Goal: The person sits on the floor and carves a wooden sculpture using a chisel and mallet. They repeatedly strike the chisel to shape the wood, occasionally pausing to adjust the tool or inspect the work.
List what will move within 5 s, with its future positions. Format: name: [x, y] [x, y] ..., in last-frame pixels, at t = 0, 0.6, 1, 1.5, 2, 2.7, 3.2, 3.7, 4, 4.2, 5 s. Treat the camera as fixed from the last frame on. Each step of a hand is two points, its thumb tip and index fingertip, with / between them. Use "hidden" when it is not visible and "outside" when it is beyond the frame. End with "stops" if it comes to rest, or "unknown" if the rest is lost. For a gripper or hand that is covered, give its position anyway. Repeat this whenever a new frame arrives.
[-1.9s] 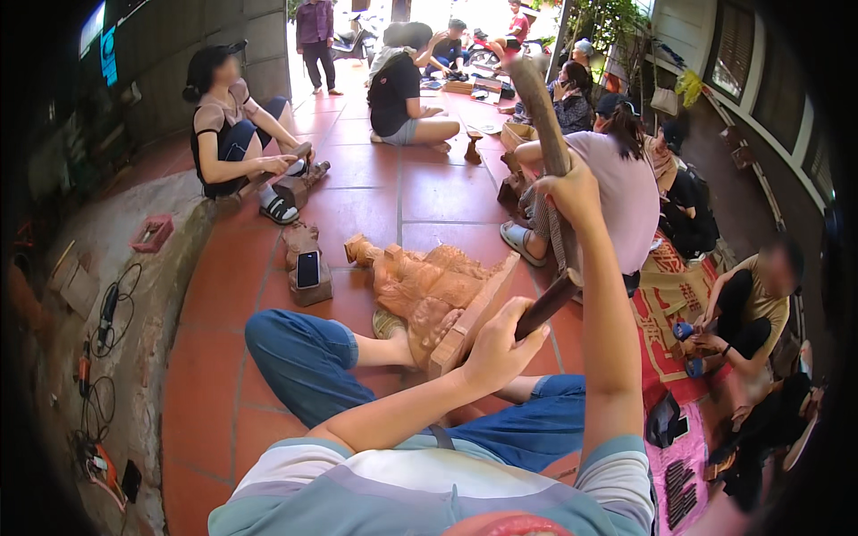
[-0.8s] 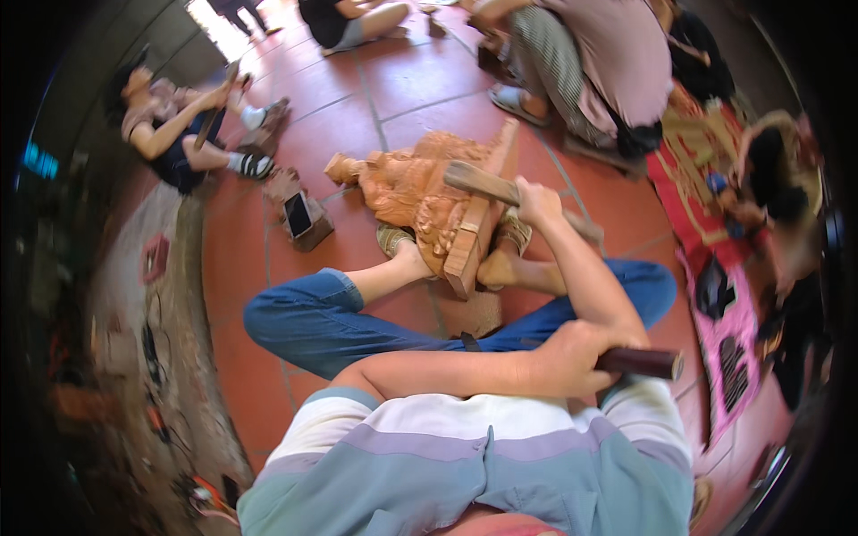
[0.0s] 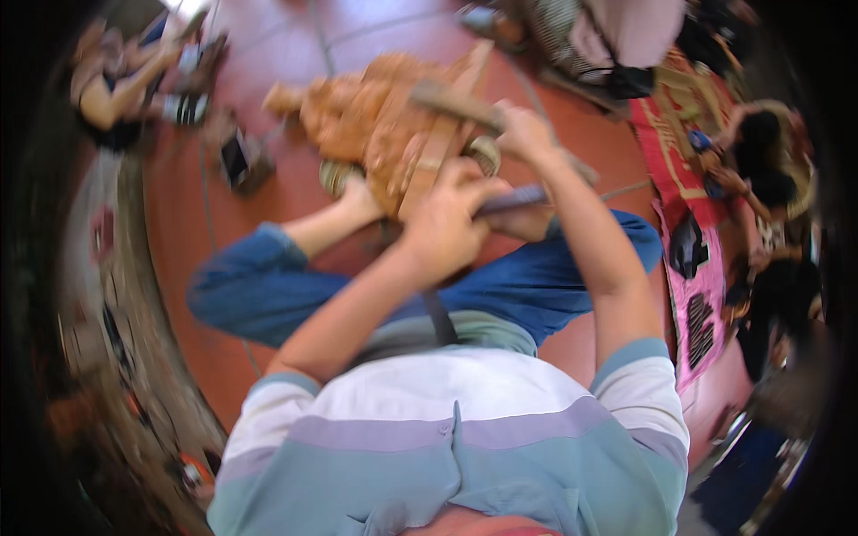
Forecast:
wooden mallet stick: [504, 127] [592, 112] [601, 96] [602, 80] [618, 69] [587, 68] [575, 31] [545, 20] [537, 19] [551, 14] [539, 21]
dark-handled chisel: [476, 205] [479, 125] [475, 102] [478, 94] [468, 89] [445, 92] [460, 82] [445, 86] [443, 82] [451, 79] [440, 81]
left hand: [486, 221]/[505, 189] [517, 114]/[498, 97] [517, 84]/[496, 71] [512, 68]/[498, 69] [497, 55]/[484, 62] [478, 56]/[462, 56] [482, 51]/[463, 42] [458, 49]/[442, 48] [465, 47]/[446, 38] [471, 47]/[450, 37] [454, 45]/[432, 41]
right hand: [500, 137]/[499, 113] [577, 135]/[580, 109] [592, 130]/[594, 110] [594, 105]/[592, 85] [606, 93]/[604, 80] [591, 95]/[576, 71] [566, 50]/[566, 42] [550, 40]/[542, 32] [544, 46]/[537, 33] [551, 36]/[547, 25] [556, 49]/[541, 34]

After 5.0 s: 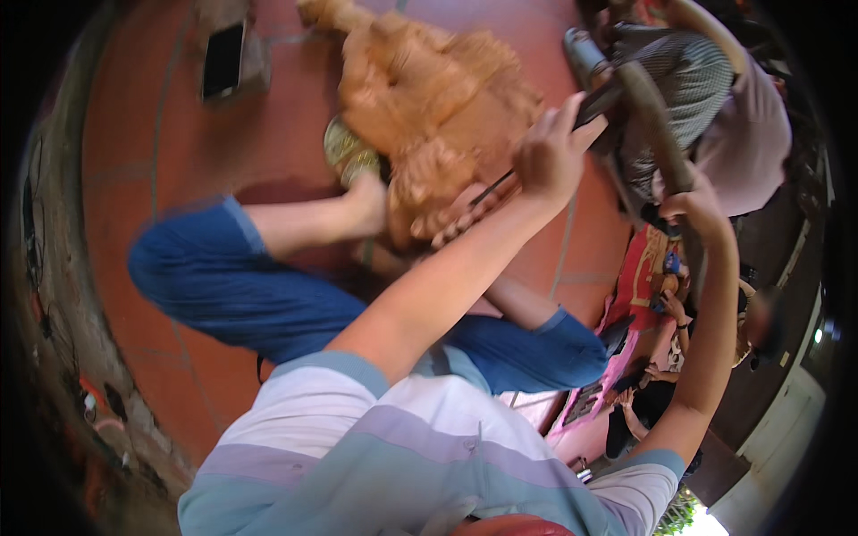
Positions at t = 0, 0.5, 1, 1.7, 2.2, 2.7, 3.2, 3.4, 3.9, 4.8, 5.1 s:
wooden mallet stick: [674, 172] [677, 158] [688, 179] [674, 232] [689, 245] [687, 260] [690, 249] [680, 240] [692, 246] [675, 241] [685, 237]
dark-handled chisel: [550, 145] [542, 126] [546, 137] [556, 160] [560, 171] [586, 205] [567, 184] [548, 180] [573, 186] [550, 180] [567, 187]
left hand: [595, 127]/[576, 97] [571, 123]/[562, 89] [576, 135]/[570, 102] [592, 156]/[590, 121] [604, 170]/[600, 137] [638, 222]/[646, 190] [618, 184]/[613, 152] [601, 177]/[590, 147] [622, 195]/[619, 160] [605, 178]/[598, 143] [620, 198]/[618, 158]
right hand: [665, 208]/[663, 179] [660, 187]/[660, 156] [669, 194]/[672, 159] [656, 251]/[662, 224] [666, 252]/[672, 232] [666, 267]/[670, 263] [671, 244]/[674, 232] [659, 246]/[665, 230] [670, 247]/[679, 232] [654, 258]/[662, 228] [658, 256]/[668, 234]

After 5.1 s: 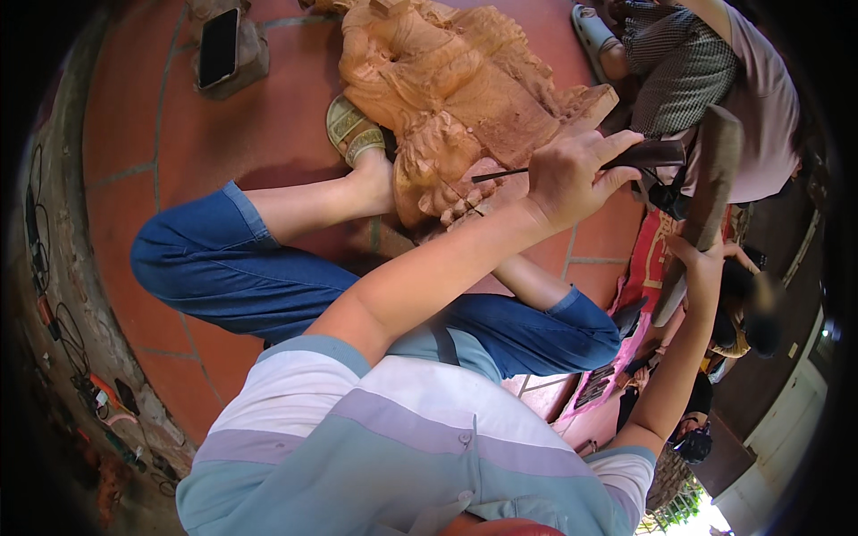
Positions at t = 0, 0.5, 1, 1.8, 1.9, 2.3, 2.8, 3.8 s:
wooden mallet stick: [701, 221] [712, 214] [692, 212] [687, 198] [671, 204] [553, 212] [536, 205] [536, 206]
dark-handled chisel: [581, 163] [582, 160] [570, 149] [620, 249] [603, 233] [297, 44] [224, 42] [222, 41]
left hand: [636, 176]/[633, 135] [632, 169]/[629, 128] [623, 146]/[613, 107] [673, 274]/[685, 229] [650, 247]/[659, 204] [335, 47]/[325, 39] [250, 39]/[197, 30] [238, 46]/[197, 34]
right hand: [674, 239]/[683, 217] [685, 228]/[695, 211] [675, 230]/[680, 195] [663, 204]/[669, 198] [641, 209]/[652, 203] [544, 223]/[556, 208] [526, 209]/[546, 201] [536, 202]/[552, 195]

